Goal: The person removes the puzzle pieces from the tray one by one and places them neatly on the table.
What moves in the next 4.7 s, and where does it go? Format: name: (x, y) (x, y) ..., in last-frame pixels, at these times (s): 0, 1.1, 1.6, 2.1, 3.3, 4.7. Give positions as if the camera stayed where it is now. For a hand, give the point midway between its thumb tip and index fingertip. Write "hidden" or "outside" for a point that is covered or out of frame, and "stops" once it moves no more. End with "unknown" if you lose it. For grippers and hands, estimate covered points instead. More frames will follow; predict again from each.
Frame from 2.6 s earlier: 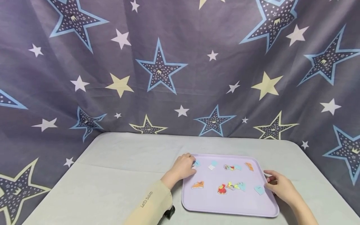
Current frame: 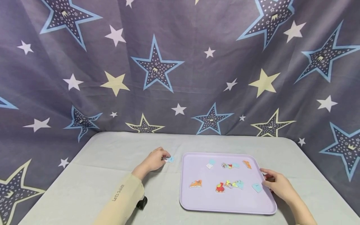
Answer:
orange puzzle piece: (196, 184) (196, 184) (196, 184) (197, 184) (198, 185) (183, 172)
left hand: (164, 159) (175, 161) (192, 177) (195, 185) (196, 186) (183, 172)

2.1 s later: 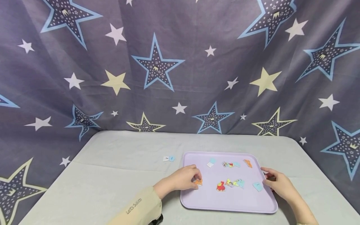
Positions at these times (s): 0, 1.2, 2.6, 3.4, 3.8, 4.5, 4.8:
orange puzzle piece: (198, 182) (199, 184) (184, 171) (160, 159) (156, 157) stops
left hand: (195, 184) (196, 184) (183, 171) (158, 158) stops

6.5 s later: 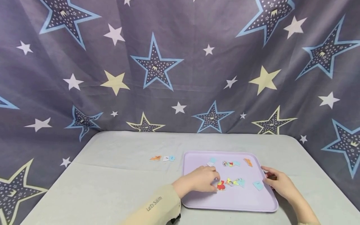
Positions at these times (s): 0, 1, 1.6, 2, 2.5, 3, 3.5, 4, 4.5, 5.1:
red puzzle piece: (221, 186) (221, 184) (215, 181) (204, 174) (186, 166) (165, 162) (151, 159) (143, 158) stops
left hand: (214, 184) (217, 186) (211, 182) (203, 175) (184, 167) (164, 162) (150, 159) (143, 158) stops

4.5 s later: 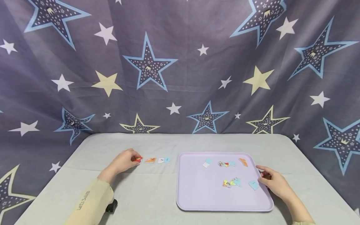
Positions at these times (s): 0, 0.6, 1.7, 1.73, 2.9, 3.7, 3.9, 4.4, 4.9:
white and blue puzzle piece: (207, 162) (207, 162) (207, 162) (207, 162) (208, 162) (208, 167) (208, 167) (206, 164) (194, 155)
left hand: (137, 160) (137, 159) (186, 162) (188, 162) (204, 165) (205, 168) (205, 168) (202, 163) (191, 155)

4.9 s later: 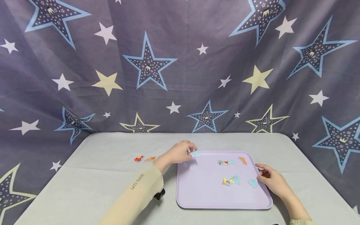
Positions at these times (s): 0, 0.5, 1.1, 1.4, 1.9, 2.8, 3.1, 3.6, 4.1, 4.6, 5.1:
white and blue puzzle piece: (194, 154) (175, 151) (150, 150) (141, 152) (131, 156) (129, 158) stops
left hand: (190, 153) (171, 150) (147, 148) (137, 150) (127, 154) (124, 158) (125, 156) (143, 152) (167, 154) (192, 159) (216, 174)

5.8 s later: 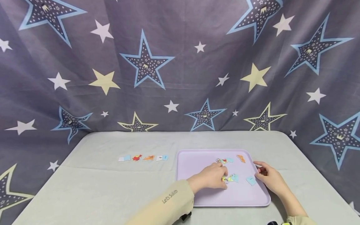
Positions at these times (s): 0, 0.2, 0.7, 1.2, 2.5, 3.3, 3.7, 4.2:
yellow and blue puzzle piece: (229, 179) (229, 179) (231, 178) (231, 182) (222, 180) (203, 168) (189, 165) (175, 164)
left hand: (222, 181) (224, 181) (225, 179) (223, 182) (213, 179) (196, 169) (184, 165) (170, 164)

